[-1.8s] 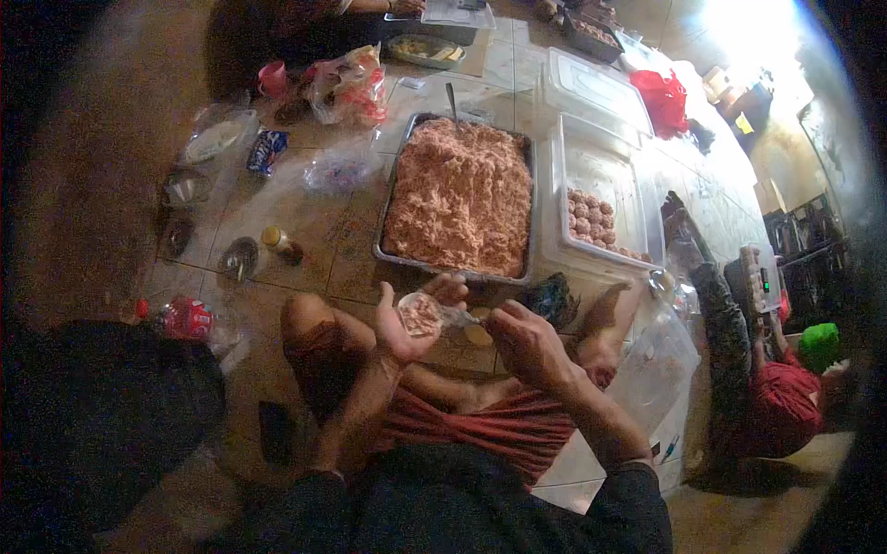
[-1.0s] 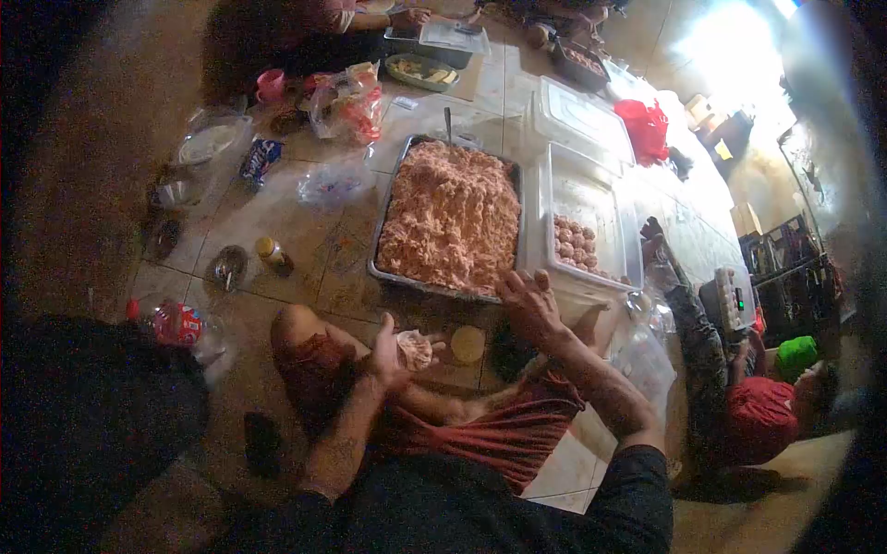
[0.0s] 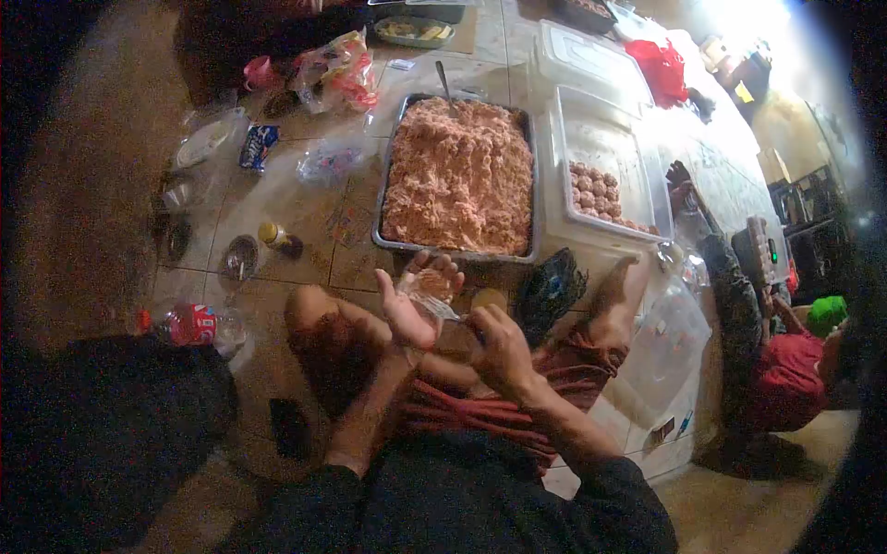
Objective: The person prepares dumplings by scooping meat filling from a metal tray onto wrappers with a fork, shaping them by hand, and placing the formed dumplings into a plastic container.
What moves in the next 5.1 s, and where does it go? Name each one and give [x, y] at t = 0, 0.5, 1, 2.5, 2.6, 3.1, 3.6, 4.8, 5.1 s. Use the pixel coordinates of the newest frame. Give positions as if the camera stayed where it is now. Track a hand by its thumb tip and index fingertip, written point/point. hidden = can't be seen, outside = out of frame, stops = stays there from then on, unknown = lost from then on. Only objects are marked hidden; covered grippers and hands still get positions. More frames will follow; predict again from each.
metal fork: [452, 314] [475, 316] [469, 296] [484, 300] [491, 306] hidden hidden [471, 317] [488, 302]
meat dumpling in round wrapper: [427, 288] [434, 305] [466, 327] [439, 287] [438, 290] [441, 297] [440, 303] [444, 301] [432, 293]
left hand: [372, 270]/[424, 253] [385, 267]/[448, 269] [432, 274]/[456, 275] [477, 301]/[449, 276] [469, 306]/[448, 276] [478, 312]/[462, 291] [476, 315]/[459, 287] [473, 306]/[456, 297] [463, 302]/[449, 293]
right hand: [469, 338]/[469, 318] [496, 336]/[496, 316] [474, 315]/[471, 317] [496, 318]/[491, 306] [492, 329]/[485, 320] [487, 324]/[474, 317] [467, 339]/[458, 327] [501, 333]/[499, 326] [507, 322]/[507, 314]

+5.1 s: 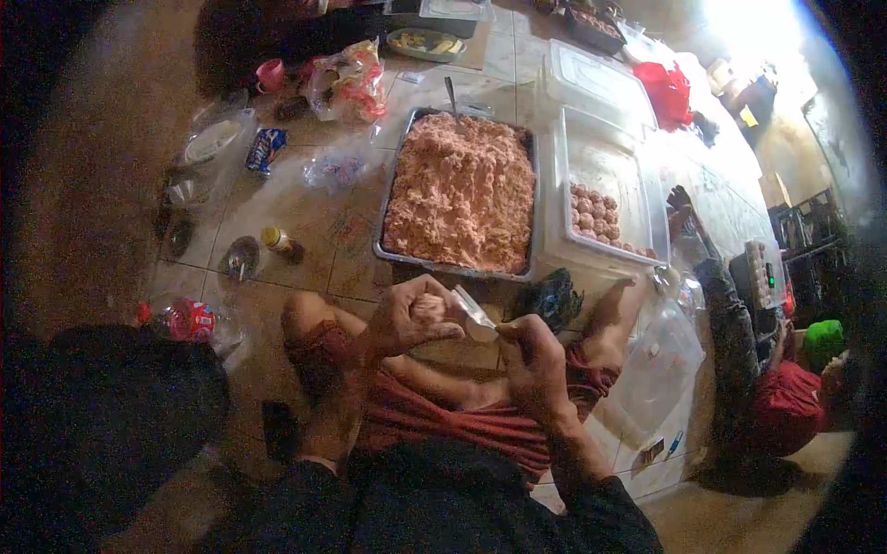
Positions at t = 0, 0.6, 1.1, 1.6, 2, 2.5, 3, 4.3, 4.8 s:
metal fork: [482, 319] [473, 319] [489, 312] [469, 329] [465, 322] [508, 303] [550, 283] hidden hidden
meat dumpling in round wrapper: [428, 307] [437, 314] [429, 311] [434, 316] [431, 309] [474, 295] [630, 229] [624, 235] [624, 235]
left hand: [458, 318]/[445, 308] [466, 322]/[447, 316] [458, 315]/[438, 310] [460, 327]/[445, 315] [455, 334]/[441, 314] [442, 301]/[474, 287] [508, 313]/[510, 305] [481, 340]/[482, 334] [486, 340]/[488, 323]
right hand: [500, 340]/[500, 332] [496, 334]/[503, 328] [506, 333]/[509, 326] [486, 345]/[490, 338] [488, 339]/[493, 332] [512, 269]/[518, 250] [625, 229]/[629, 221] [511, 263]/[517, 264] [443, 178]/[441, 163]

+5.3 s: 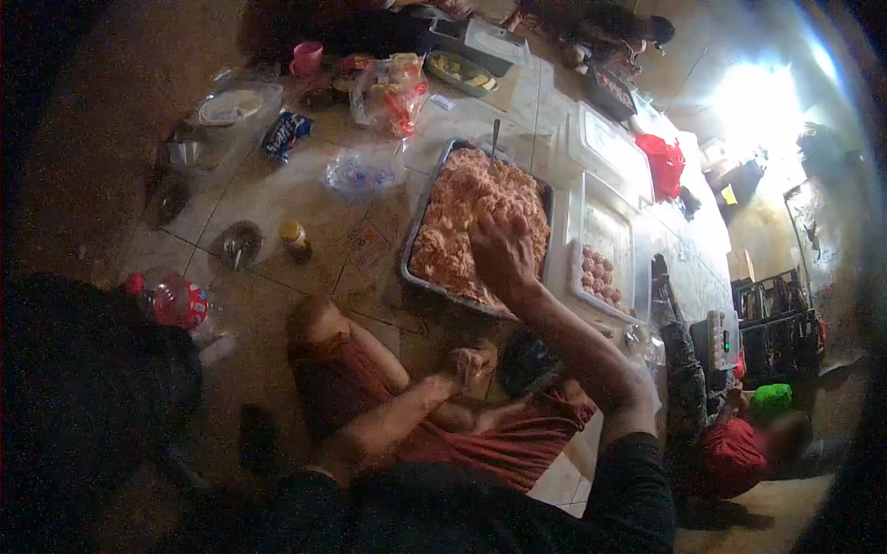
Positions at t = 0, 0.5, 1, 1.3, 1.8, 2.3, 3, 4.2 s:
metal fork: hidden hidden [491, 260] [536, 286] [517, 342] [502, 340] [514, 344] [490, 349]
meat dumpling in round wrapper: hidden hidden [480, 351] [486, 290] [464, 310] [470, 334] [456, 329] [451, 330]
left hand: [479, 373]/[481, 364] [480, 369]/[481, 358] [486, 343]/[483, 337] [448, 266]/[489, 269] [425, 272]/[485, 278] [431, 288]/[493, 310] [411, 292]/[476, 296] [416, 294]/[468, 305]
right hand: [476, 247]/[475, 231] [454, 272]/[450, 264] [495, 268]/[493, 258] [536, 301]/[537, 289] [515, 355]/[514, 347] [506, 357]/[499, 334] [519, 348]/[518, 342] [493, 365]/[495, 351]

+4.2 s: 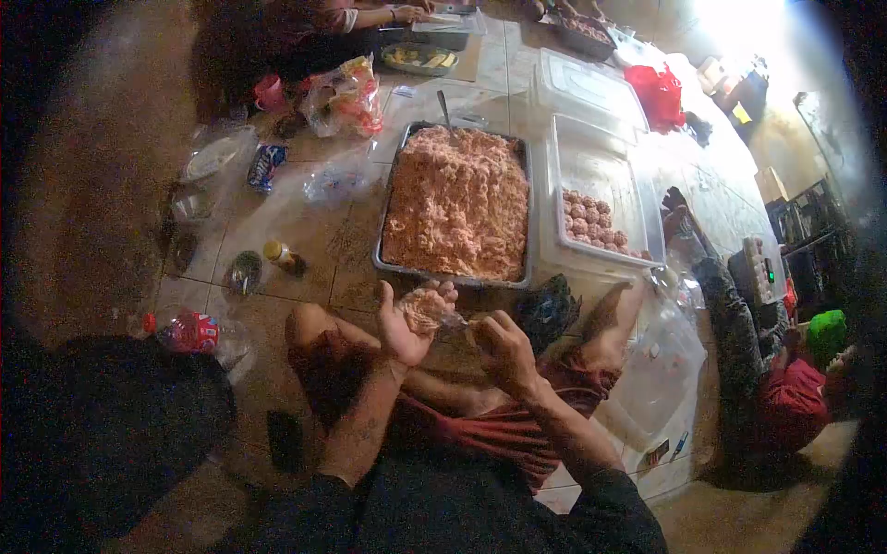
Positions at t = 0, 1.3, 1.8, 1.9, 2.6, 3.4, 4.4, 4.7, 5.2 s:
metal fork: [459, 321] [484, 312] [461, 312] [480, 316] [479, 327] hidden [470, 341] [454, 341] [478, 261]
meat dumpling in round wrapper: [423, 309] [428, 302] [417, 303] [426, 308] [420, 314] [429, 318] [419, 320] [429, 325] [430, 327]
left hand: [380, 280]/[435, 280] [430, 292]/[430, 291] [457, 310]/[434, 309] [427, 317]/[416, 309] [440, 315]/[436, 304] [458, 327]/[439, 312] [454, 342]/[442, 316] [450, 334]/[437, 325] [455, 354]/[447, 331]
right hand: [479, 338]/[478, 323] [492, 325]/[487, 317] [477, 337]/[474, 321] [485, 334]/[479, 327] [481, 349]/[477, 340] [455, 355]/[446, 345] [492, 356]/[496, 352] [479, 353]/[482, 350] [496, 278]/[492, 263]

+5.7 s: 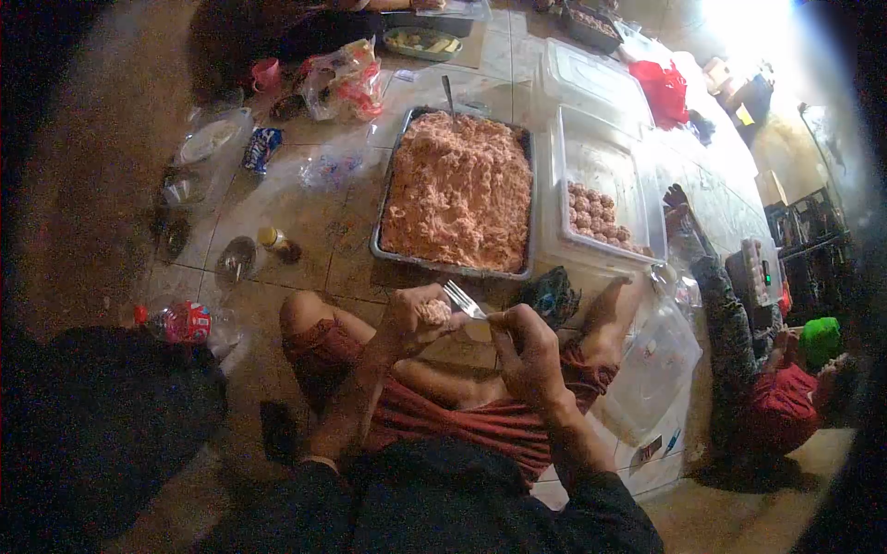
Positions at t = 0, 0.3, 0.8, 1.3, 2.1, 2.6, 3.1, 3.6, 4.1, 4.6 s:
metal fork: [473, 309] [456, 326] [459, 328] [461, 329] [456, 326] [497, 319] [474, 325] [482, 302] [512, 283] [535, 268]
meat dumpling in round wrapper: [434, 312] [433, 314] [437, 313] [435, 316] [434, 307] [418, 316] [435, 310] [419, 301] [458, 294] [617, 221]
left hand: [459, 325]/[442, 310] [455, 328]/[440, 312] [463, 327]/[451, 316] [462, 330]/[446, 317] [456, 318]/[441, 307] [450, 328]/[432, 317] [463, 322]/[444, 312] [450, 318]/[436, 298] [422, 274]/[461, 293] [470, 307]/[473, 296]
right hand: [499, 328]/[501, 323] [482, 339]/[484, 332] [482, 344]/[485, 336] [489, 339]/[490, 335] [479, 335]/[481, 330] [494, 332]/[491, 338] [495, 343]/[499, 337] [505, 324]/[509, 315] [525, 265]/[523, 243] [616, 219]/[616, 215]

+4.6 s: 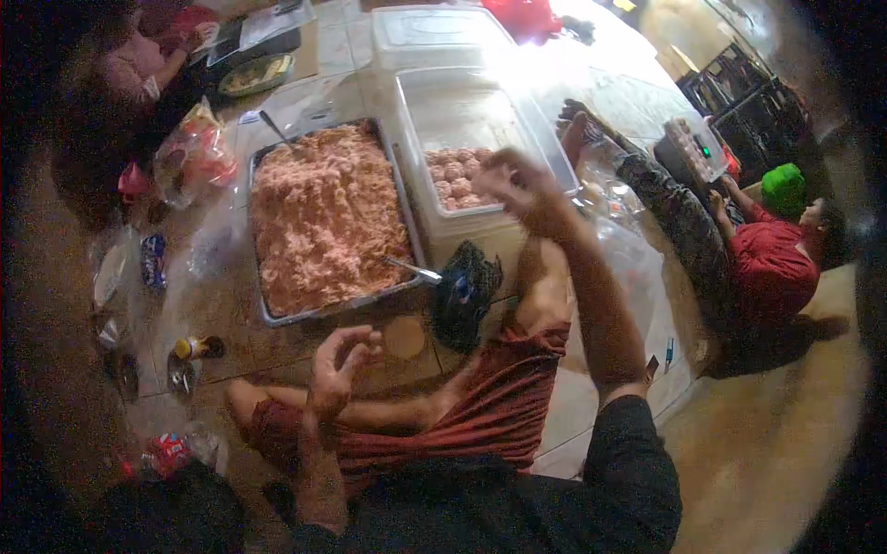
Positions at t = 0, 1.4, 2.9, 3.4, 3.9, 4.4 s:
metal fork: [419, 271] hidden hidden [352, 260] [352, 342] [361, 339]
meat dumpling in round wrapper: hidden hidden [425, 334] [327, 338] [314, 343] [319, 355]
left hand: [365, 347]/[368, 330] [410, 351]/[412, 338] [429, 340]/[418, 335] [311, 332]/[329, 314] [256, 327]/[308, 294] [268, 336]/[318, 308]
right hand: [480, 182]/[483, 174] [390, 259]/[393, 255] [305, 216]/[291, 217] [365, 269]/[361, 262] [380, 353]/[365, 336] [396, 353]/[392, 342]

